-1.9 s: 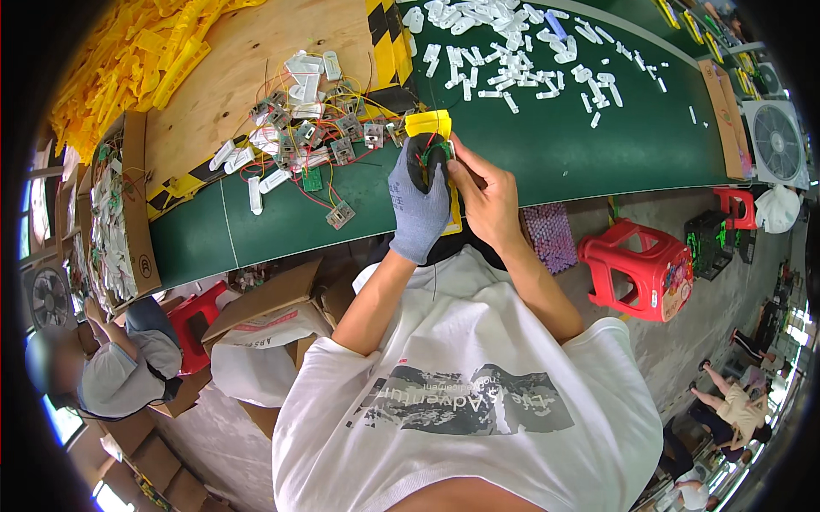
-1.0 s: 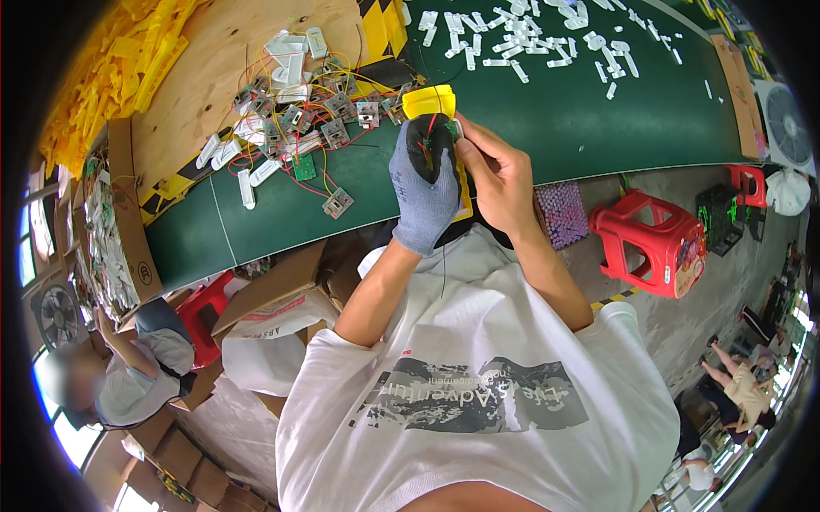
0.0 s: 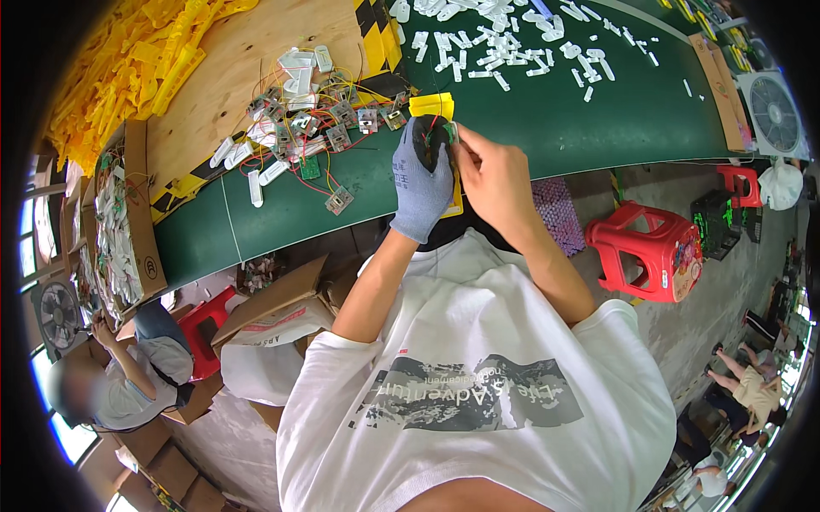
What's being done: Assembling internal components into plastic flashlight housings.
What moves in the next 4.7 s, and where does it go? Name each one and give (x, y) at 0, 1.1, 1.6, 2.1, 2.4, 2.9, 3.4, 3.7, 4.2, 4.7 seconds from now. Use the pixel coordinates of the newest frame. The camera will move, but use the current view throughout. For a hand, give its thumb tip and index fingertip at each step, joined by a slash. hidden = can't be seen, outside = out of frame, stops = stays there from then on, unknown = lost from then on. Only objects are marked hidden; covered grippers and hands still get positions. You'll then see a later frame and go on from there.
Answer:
white oval switch cover: (455, 132) (453, 146) (459, 145) stops

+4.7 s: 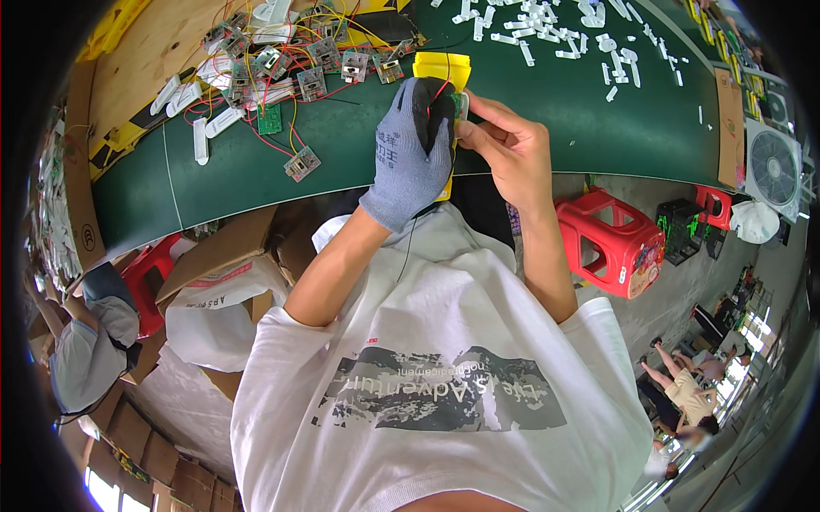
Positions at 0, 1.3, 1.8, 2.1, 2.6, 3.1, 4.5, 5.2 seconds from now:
yellow flashlight housing with circuit board and battery: (443, 123) (434, 117) (397, 132) (430, 130) (487, 104) (464, 121) (463, 100) (452, 105)
white oval switch cover: (464, 108) (469, 110) (440, 116) (481, 115) (572, 99) (542, 108) (518, 85) (571, 89)
left hand: (446, 111)/(443, 92) (437, 110)/(441, 94) (372, 101)/(405, 76) (379, 93)/(430, 81) (477, 104)/(453, 42) (405, 99)/(438, 70) (454, 94)/(460, 47) (451, 75)/(462, 58)
right hand: (462, 125)/(460, 94) (453, 127)/(454, 94) (448, 173)/(485, 87) (458, 179)/(483, 116) (507, 131)/(514, 89) (509, 141)/(504, 112) (486, 105)/(486, 111) (500, 90)/(500, 89)

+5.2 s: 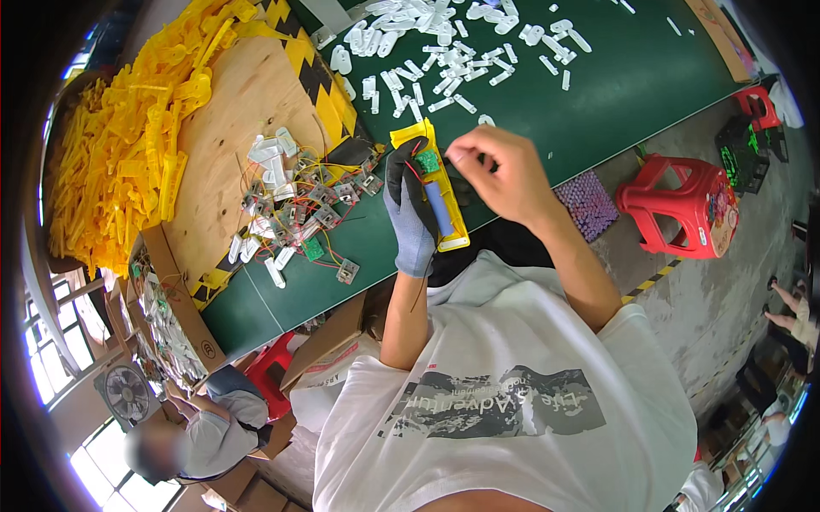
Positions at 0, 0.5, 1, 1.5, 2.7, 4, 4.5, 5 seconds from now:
white oval switch cover: (486, 122) (486, 122) (486, 122) (486, 122) (486, 122) (488, 133) (465, 150) (460, 161)
left hand: (416, 164)/(421, 141) (420, 170)/(427, 151) (431, 173)/(438, 153) (424, 174)/(426, 148) (430, 179)/(434, 151) (443, 175)/(425, 139) (437, 159)/(432, 144) (437, 163)/(434, 150)
right hand: (457, 154)/(460, 151) (446, 160)/(454, 163) (447, 161)/(459, 163) (448, 157)/(458, 160) (454, 162)/(465, 167) (490, 127)/(507, 129) (462, 150)/(468, 139) (454, 170)/(462, 156)

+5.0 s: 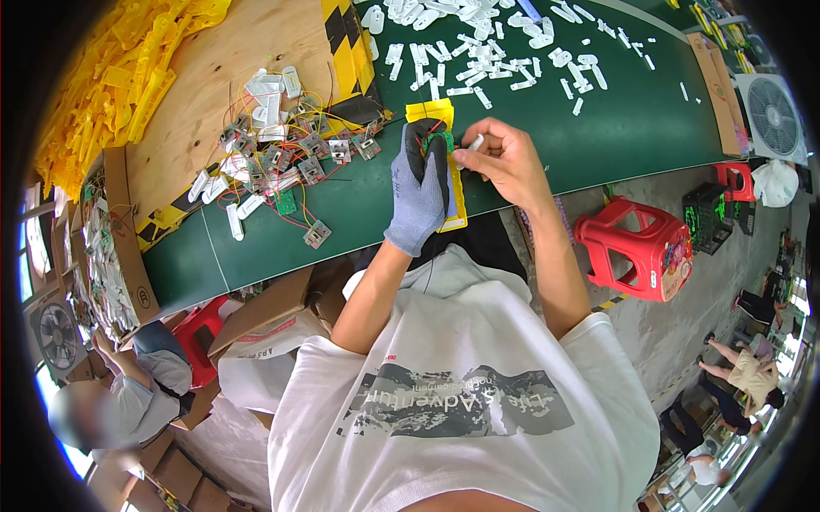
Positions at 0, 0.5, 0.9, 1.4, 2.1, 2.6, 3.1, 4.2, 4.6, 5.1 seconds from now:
yellow flashlight housing with circuit board and battery: (442, 165) (441, 164) (443, 163) (447, 167) (431, 136) (453, 141) (462, 110) outside stops
white oval switch cover: (473, 146) (454, 142) (458, 140) (462, 146) hidden hidden hidden hidden hidden hidden
yellow flashlight housing: hidden hidden hidden hidden hidden hidden hidden outside (253, 28) (281, 42)
yellow flashlight housing: hidden hidden hidden hidden hidden hidden hidden hidden (177, 85) (202, 113)
left hand: (438, 144)/(438, 132) (437, 144)/(438, 130) (443, 149)/(441, 132) (447, 155)/(448, 136) (417, 118)/(408, 84) (440, 133)/(429, 89) (415, 120)/(397, 99) (203, 36)/outside (249, 47)/(254, 18) (165, 14)/(143, 11)
right hand: (453, 156)/(462, 146) (450, 161)/(450, 130) (460, 157)/(455, 134) (462, 162)/(460, 138) (465, 171)/(451, 147) (475, 168)/(466, 149) (478, 139)/(488, 112) outside (582, 160)/(578, 154) (511, 149)/(509, 144)

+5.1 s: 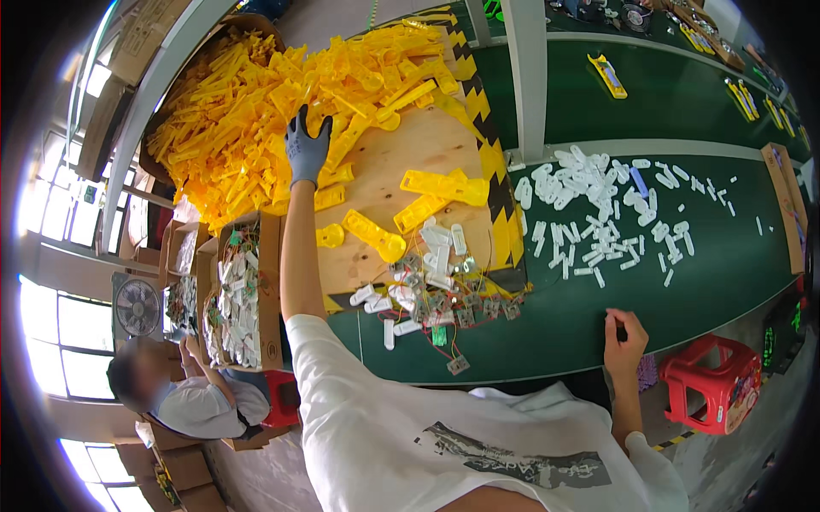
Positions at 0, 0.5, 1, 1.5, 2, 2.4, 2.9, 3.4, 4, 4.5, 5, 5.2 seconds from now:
yellow flashlight housing: hidden hidden hidden hidden hidden hidden (560, 321) (471, 395) (501, 382) (508, 360) (504, 345) (506, 343)
circuit board wired to a white module: hidden hidden hidden hidden hidden hidden hidden hidden (586, 278) (611, 307) (603, 315) (604, 329)
bunch of yellow flashlight housings: (352, 83) (385, 77) (405, 124) (390, 149) stops
left hand: (336, 119)/(312, 104) (403, 67)/(383, 51) (422, 106)/(419, 96) (480, 64)/(471, 44) (440, 114)/(447, 90) (425, 106)/(424, 85) (535, 379)/(516, 361) (475, 396)/(481, 385) (506, 387)/(524, 369) (523, 359)/(530, 348) (519, 348)/(524, 334) (525, 347)/(526, 333)
right hand: (614, 316)/(613, 311) (608, 338)/(610, 333) (611, 339)/(611, 334) (612, 339)/(612, 336) (602, 329)/(605, 325) (602, 294)/(595, 287) (560, 339)/(555, 330) (531, 362)/(528, 347) (592, 287)/(593, 277) (607, 294)/(619, 278) (591, 293)/(591, 277) (602, 308)/(601, 296)

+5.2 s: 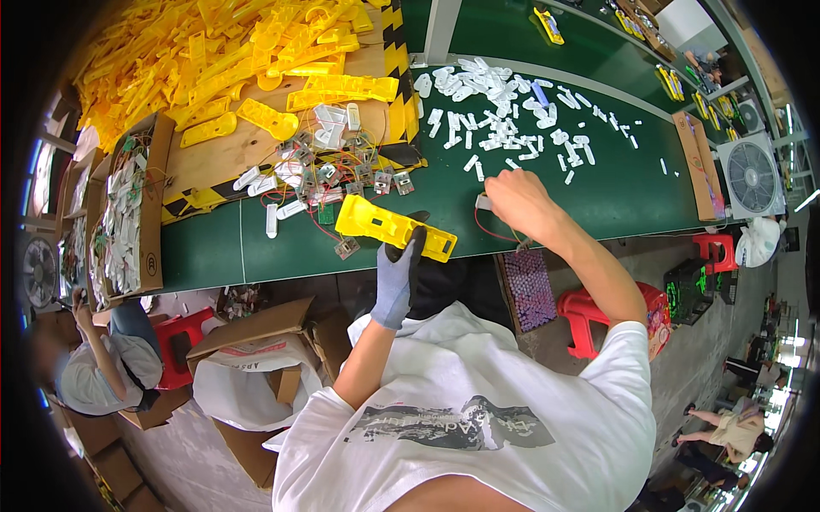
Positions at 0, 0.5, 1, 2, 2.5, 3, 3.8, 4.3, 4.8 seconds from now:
yellow flashlight housing: (396, 229) (354, 229) (361, 238) (353, 199) (358, 217) (407, 227) (413, 229) stops
circuit board wired to a white module: (502, 224) (440, 237) (450, 253) (468, 283) (474, 237) (419, 213) stops
left hand: (418, 231)/(418, 220) (381, 217)/(365, 207) (387, 224)/(368, 203) (368, 209)/(360, 196) (369, 231)/(361, 210) (391, 221)/(395, 199) (403, 221)/(407, 206) (400, 219)/(406, 210) (401, 221)/(406, 213)
right hand: (498, 202)/(497, 190) (453, 219)/(453, 214) (438, 224)/(448, 214) (432, 263)/(443, 248) (467, 241)/(467, 226) (428, 208)/(427, 204) (417, 208)/(429, 208) (431, 209)/(430, 218) (427, 210)/(431, 218)

